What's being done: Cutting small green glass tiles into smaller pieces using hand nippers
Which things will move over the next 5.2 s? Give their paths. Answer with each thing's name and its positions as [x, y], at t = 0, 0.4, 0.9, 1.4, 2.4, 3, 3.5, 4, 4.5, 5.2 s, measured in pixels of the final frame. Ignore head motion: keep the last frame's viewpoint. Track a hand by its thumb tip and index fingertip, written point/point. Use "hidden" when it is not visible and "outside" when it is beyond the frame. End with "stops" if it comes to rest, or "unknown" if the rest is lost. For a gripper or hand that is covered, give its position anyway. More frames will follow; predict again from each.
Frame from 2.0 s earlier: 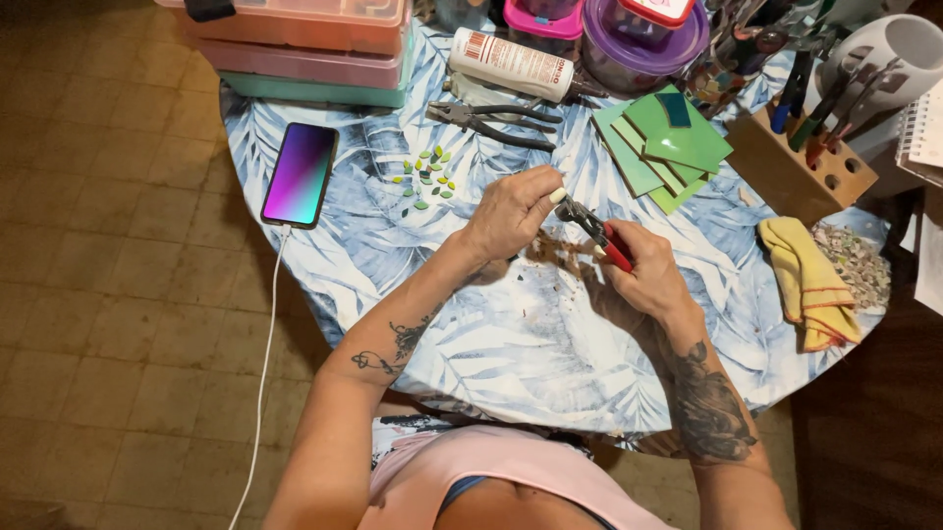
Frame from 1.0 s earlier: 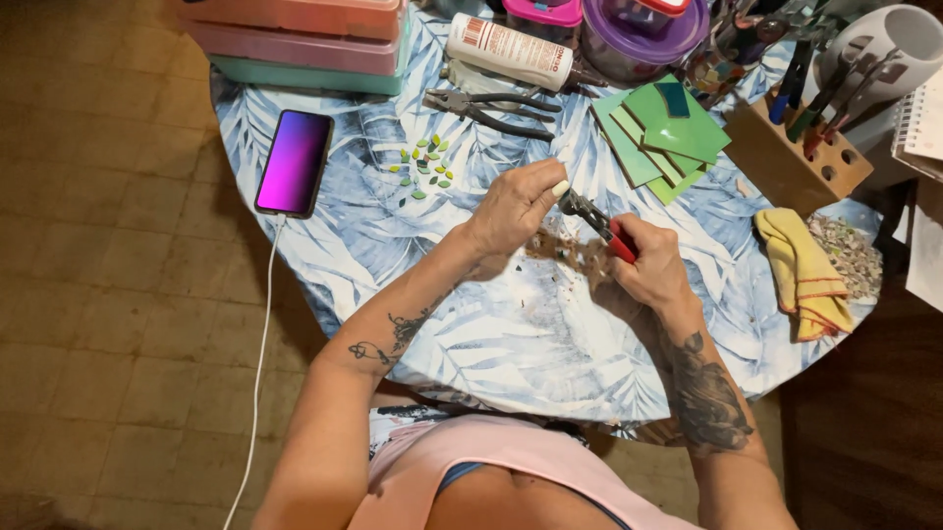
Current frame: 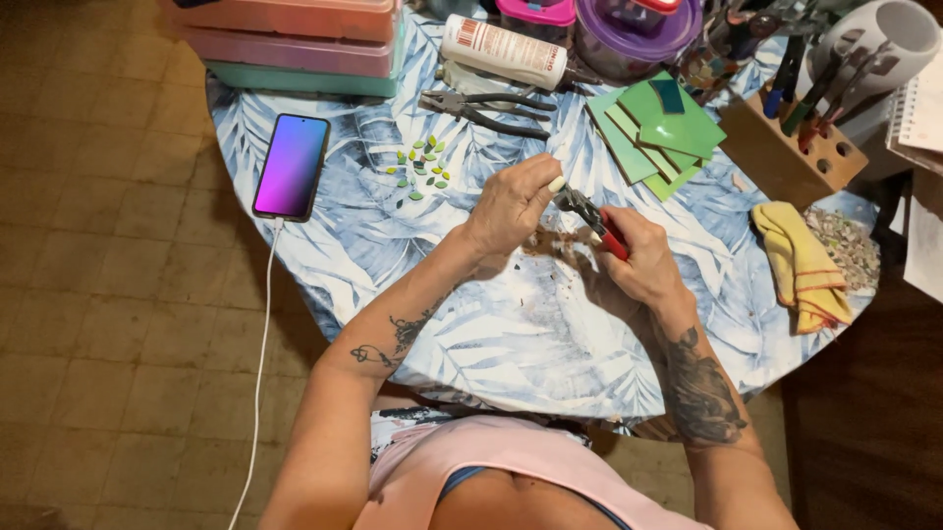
right hand: [602, 256]/[597, 214] [612, 251]/[607, 230] [603, 254]/[599, 214] [609, 256]/[606, 230] [607, 255]/[606, 218] [611, 254]/[607, 222] [612, 253]/[607, 222] [612, 252]/[607, 215] [612, 254]/[607, 221] [618, 256]/[613, 231]

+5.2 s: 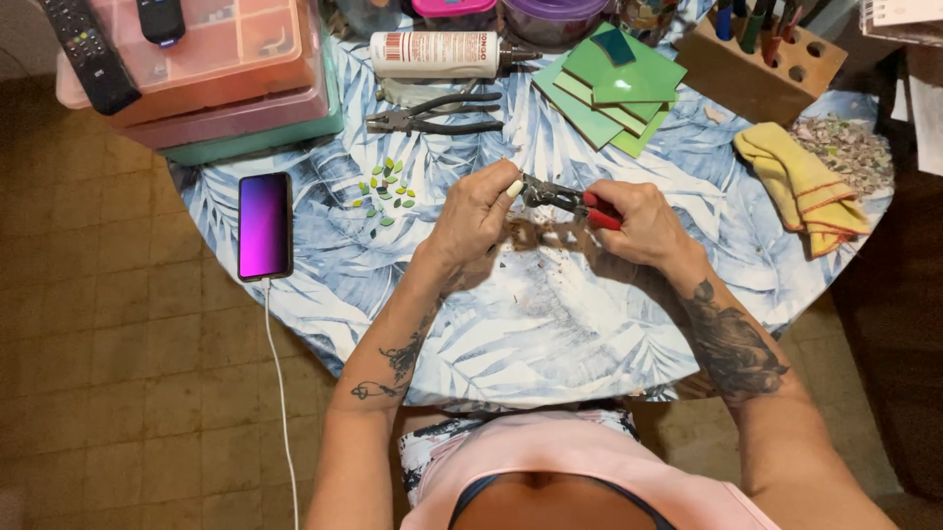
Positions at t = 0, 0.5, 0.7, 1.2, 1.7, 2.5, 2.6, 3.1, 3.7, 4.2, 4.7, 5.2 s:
right hand: [597, 228]/[585, 205] [585, 227]/[571, 190] [584, 228]/[570, 192] [591, 229]/[578, 202] [587, 229]/[570, 192] [590, 226]/[574, 196] [591, 226]/[576, 195] [592, 227]/[577, 191] [591, 223]/[578, 193] [592, 225]/[577, 197] [590, 226]/[578, 195] [590, 223]/[573, 189]

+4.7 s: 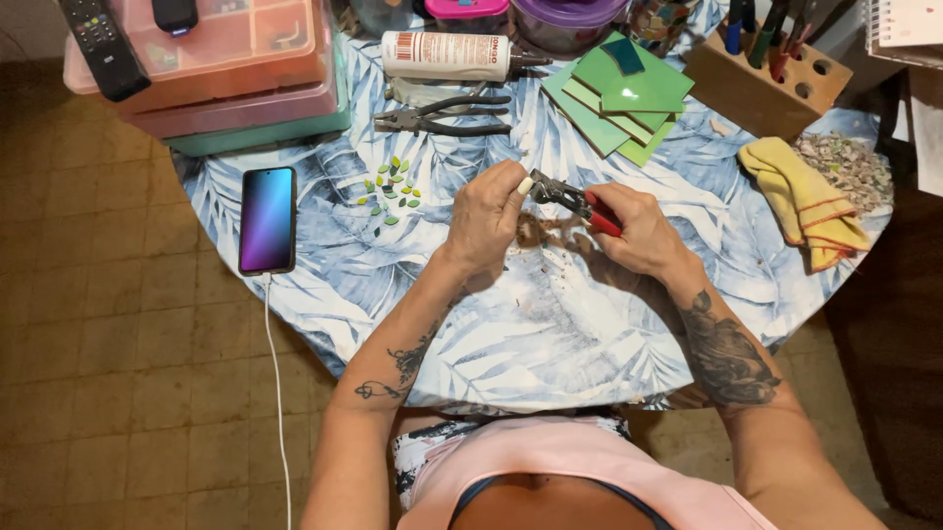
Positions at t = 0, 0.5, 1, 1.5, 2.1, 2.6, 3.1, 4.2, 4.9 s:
red-handled tile nippers: [578, 203] [577, 201] [580, 200] [577, 202] [597, 177] [576, 200] [572, 205] [602, 169] [595, 177]
left hand: [523, 180]/[521, 199] [522, 177]/[521, 196] [521, 177]/[520, 196] [524, 180]/[518, 201] [512, 171]/[512, 193] [519, 180]/[516, 196] [519, 187]/[516, 198] [503, 165]/[522, 180] [484, 163]/[535, 181]
right hand: [596, 232]/[585, 201] [596, 229]/[580, 194] [599, 234]/[590, 207] [596, 230]/[583, 200] [596, 218]/[590, 186] [592, 234]/[579, 194] [590, 236]/[576, 199] [602, 209]/[596, 188] [601, 217]/[595, 190]

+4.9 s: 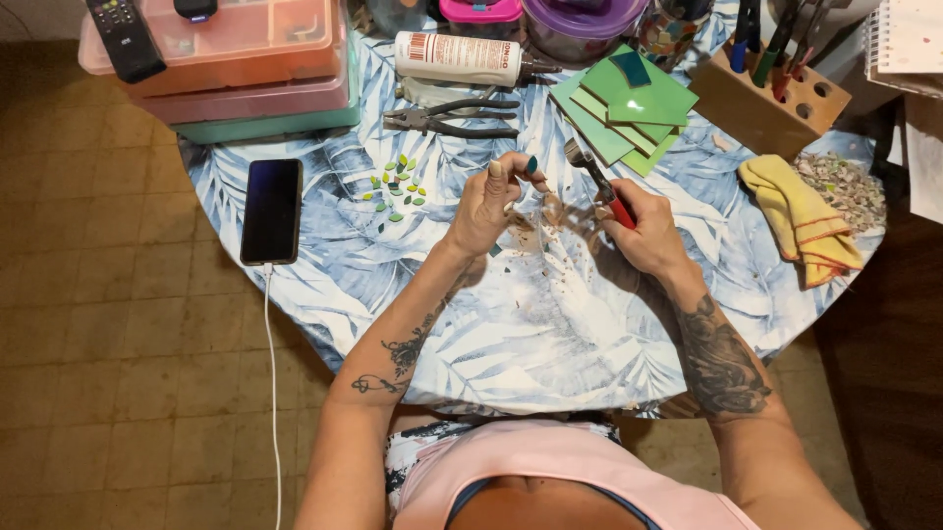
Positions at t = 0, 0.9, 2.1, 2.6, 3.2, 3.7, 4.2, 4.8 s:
red-handled tile nippers: [601, 184] [608, 185] [631, 174] [626, 172] [576, 182] [577, 184] stops
small dark green glass piece: [532, 163] hidden [371, 215] stops
small dark green square glass tile: [495, 250] [495, 250] [493, 254] [516, 187] [525, 161] stops
left hand: [497, 163]/[544, 183] [344, 217]/[333, 217] [497, 265]/[491, 243] [518, 195]/[523, 190] [523, 159]/[526, 141] [529, 158]/[534, 145] [533, 170]/[526, 180] [525, 170]/[524, 188]
right hand: [605, 223]/[600, 197] [603, 219]/[600, 201] [611, 216]/[605, 198] [613, 213]/[611, 184] [599, 217]/[589, 179] [603, 215]/[590, 184] [600, 219]/[589, 186] [595, 218]/[586, 191]

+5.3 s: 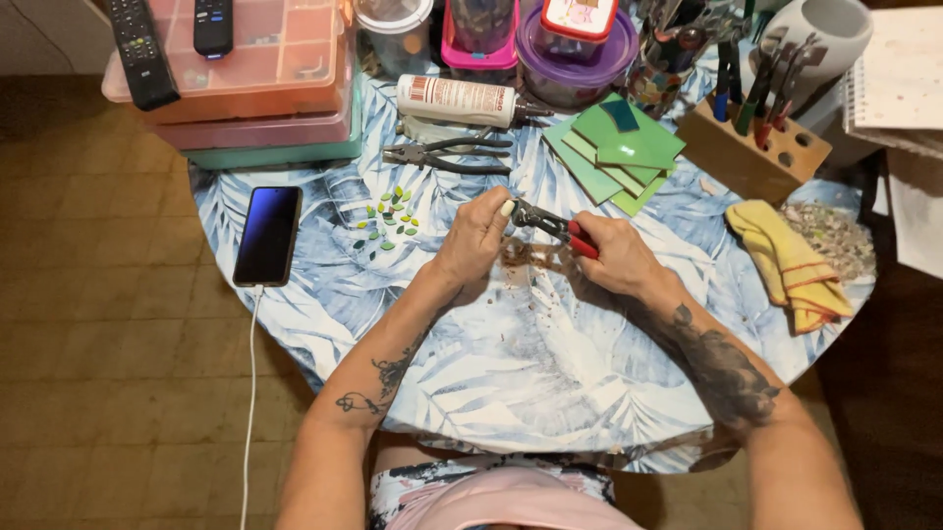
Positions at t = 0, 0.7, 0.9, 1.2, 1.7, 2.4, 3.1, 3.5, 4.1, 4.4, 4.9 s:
small dark green square glass tile: hidden hidden hidden hidden hidden hidden [515, 209] [517, 210] [511, 209] [504, 219] [503, 226]

